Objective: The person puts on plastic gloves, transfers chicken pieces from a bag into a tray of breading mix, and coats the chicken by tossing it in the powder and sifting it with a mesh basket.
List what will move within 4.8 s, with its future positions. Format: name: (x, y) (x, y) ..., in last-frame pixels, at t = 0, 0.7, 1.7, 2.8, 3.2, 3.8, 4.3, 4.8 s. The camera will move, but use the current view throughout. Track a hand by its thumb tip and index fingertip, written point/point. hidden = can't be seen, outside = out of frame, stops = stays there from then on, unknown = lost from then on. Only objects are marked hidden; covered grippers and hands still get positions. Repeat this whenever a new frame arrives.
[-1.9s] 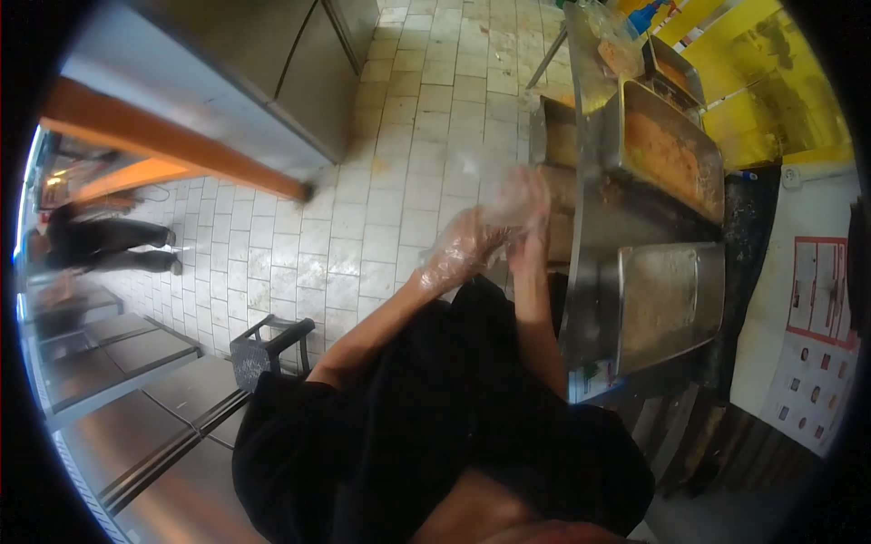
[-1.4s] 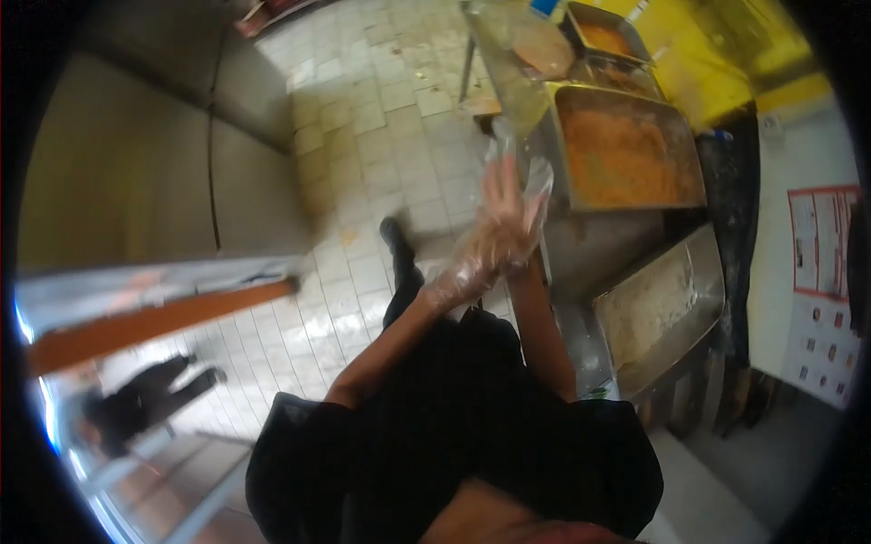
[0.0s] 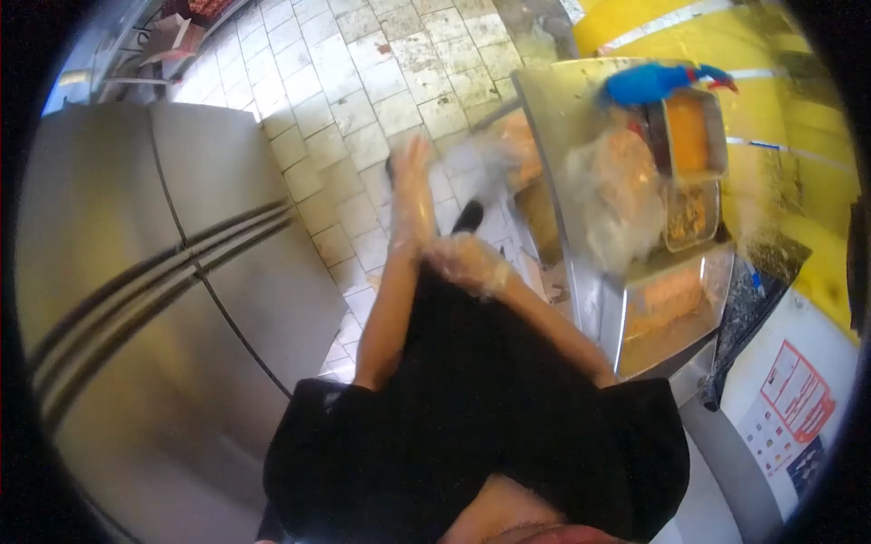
clear plastic bag of orange breading mix: (509, 147) (525, 106) (540, 100) (515, 383) (532, 458) (647, 419) (697, 352) (680, 353)
left hand: (450, 150)/(437, 141) (436, 114)/(442, 124) (458, 116)/(456, 119) (518, 316)/(516, 311) (518, 438)/(581, 435) (665, 393)/(677, 388) (699, 348)/(702, 337) (672, 341)/(690, 321)
right hand: (432, 267)/(429, 251) (504, 122)/(505, 129) (540, 154)/(533, 157) (516, 433)/(529, 423) (563, 438)/(581, 430) (651, 451)/(664, 425) (683, 368)/(680, 370) (662, 359)/(667, 350)

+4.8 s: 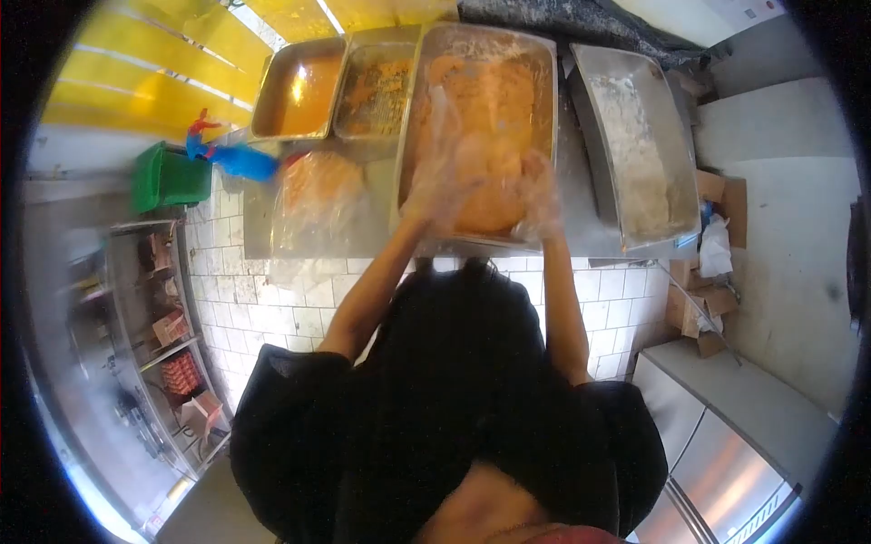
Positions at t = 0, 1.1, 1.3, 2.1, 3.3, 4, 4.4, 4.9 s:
clear plastic bag of orange breading mix: (483, 170) (470, 133) (485, 123) (515, 114) (500, 92) (517, 73) (502, 77) (493, 82)
left hand: (475, 173)/(457, 137) (461, 54)/(470, 42) (468, 32)/(457, 19) (499, 91)/(514, 75) (484, 48)/(474, 30) (496, 60)/(500, 37) (474, 60)/(466, 29) (450, 50)/(460, 35)
right hand: (521, 177)/(528, 156) (524, 156)/(527, 153) (550, 120)/(549, 121) (543, 22)/(540, 11) (543, 122)/(545, 115) (508, 109)/(537, 82) (530, 106)/(528, 99) (536, 147)/(533, 129)

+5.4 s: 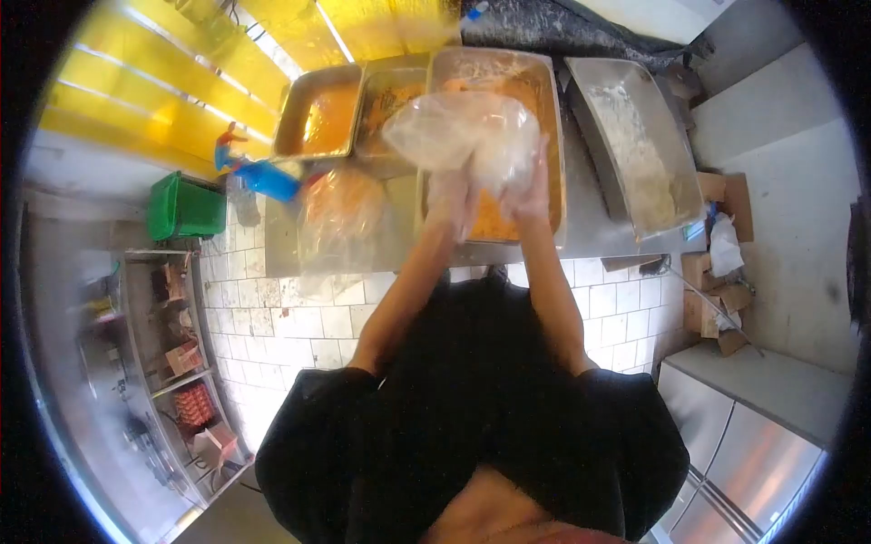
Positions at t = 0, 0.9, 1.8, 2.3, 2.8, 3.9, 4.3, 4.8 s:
clear plastic bag of orange breading mix: (470, 136) (615, 233) (761, 195) (705, 179) stops
rectangular wire mesh basket: (388, 109) (388, 109) (388, 109) (388, 109) (388, 109) (388, 109) (366, 116) (361, 138)
left hand: (478, 169)/(471, 148) (512, 268)/(532, 259) (465, 325)/(461, 316) (466, 332)/(458, 325) (604, 309)/(594, 275) (229, 234)/(253, 211) (253, 250)/(265, 247) (284, 243)/(295, 242)
right hand: (551, 139)/(515, 131) (704, 257)/(737, 253) (755, 191)/(764, 200) (699, 188)/(698, 194) (652, 240)/(639, 205) (328, 206)/(328, 196) (369, 155)/(373, 157) (354, 180)/(355, 174)

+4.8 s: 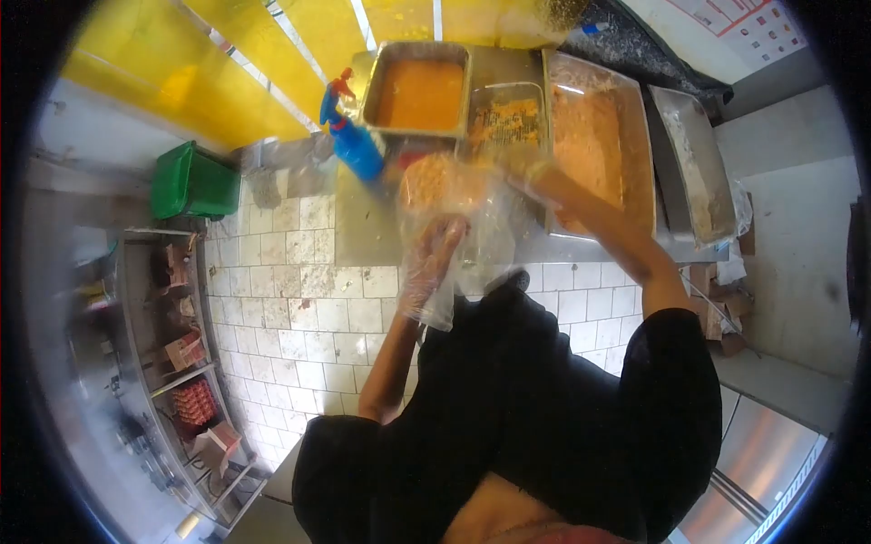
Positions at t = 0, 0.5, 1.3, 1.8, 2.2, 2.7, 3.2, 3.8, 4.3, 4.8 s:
rectangular wire mesh basket: (509, 125) (504, 169) (552, 118) (583, 91) (586, 95) (600, 109) (584, 99) (593, 90) (595, 79) (606, 84)
left hand: (460, 226)/(464, 226) (474, 198)/(472, 181) (525, 148)/(518, 148) (562, 117)/(538, 109) (561, 137)/(551, 108) (576, 140)/(566, 112) (555, 132)/(547, 104) (541, 99)/(558, 91) (542, 76)/(543, 65) (568, 85)/(561, 76)
right hand: (498, 167)/(496, 161) (531, 166)/(521, 157) (641, 166)/(637, 157) (565, 158)/(564, 140) (573, 209)/(570, 176) (629, 123)/(632, 109) (588, 157)/(583, 154) (564, 162)/(554, 162) (589, 134)/(583, 129) (582, 131)/(574, 126)

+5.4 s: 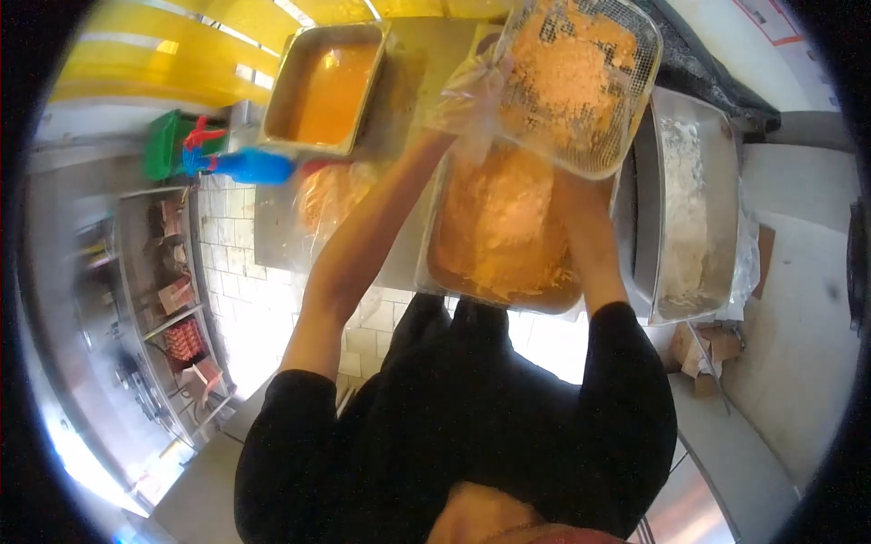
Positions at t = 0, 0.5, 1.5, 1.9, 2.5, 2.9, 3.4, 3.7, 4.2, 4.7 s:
rectangular wire mesh basket: (574, 82) (569, 100) (381, 199) (366, 213) (367, 216) (366, 219) stops
left hand: (497, 80)/(493, 67) (468, 130)/(490, 107) (335, 265)/(337, 250) (324, 276)/(326, 262) (324, 287)/(324, 273) (326, 292)/(327, 277) (324, 295)/(332, 282) (325, 289)/(328, 271) (329, 292)/(329, 277) (319, 292)/(326, 271)
right hand: (522, 154)/(518, 144) (530, 162)/(525, 153) (561, 109)/(557, 102) (569, 103)/(565, 97) (495, 113)/(486, 111) (524, 96)/(513, 94) (497, 113)/(486, 118) (517, 151)/(505, 155) (511, 152)/(499, 155) (551, 128)/(546, 120)

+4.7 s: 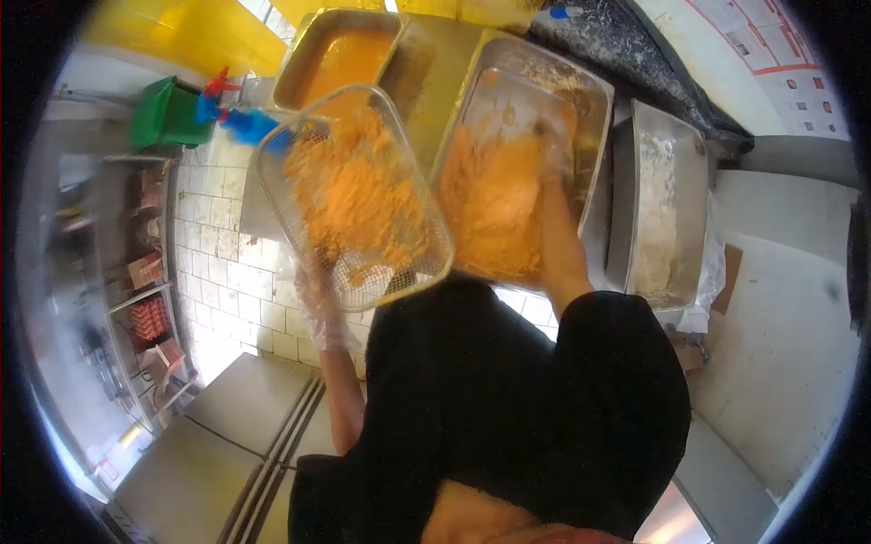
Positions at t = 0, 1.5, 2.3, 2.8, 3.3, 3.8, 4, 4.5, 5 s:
rectangular wire mesh basket: (355, 197) (541, 118) (546, 114) (545, 127) (546, 112) (538, 90) (540, 89) (543, 92) (543, 97)
left hand: (304, 257)/(311, 240) (495, 137)/(497, 117) (518, 134)/(502, 129) (507, 138)/(493, 128) (477, 78)/(471, 81) (476, 80)/(473, 72) (475, 81)/(471, 74) (482, 87)/(484, 80) (480, 88)/(483, 72)
right hand: (537, 129)/(533, 122) (560, 154)/(572, 141) (494, 218)/(527, 193) (585, 170)/(577, 168) (610, 129)/(606, 123) (497, 200)/(522, 175) (475, 227)/(490, 186) (529, 155)/(545, 129) (482, 159)/(499, 138)

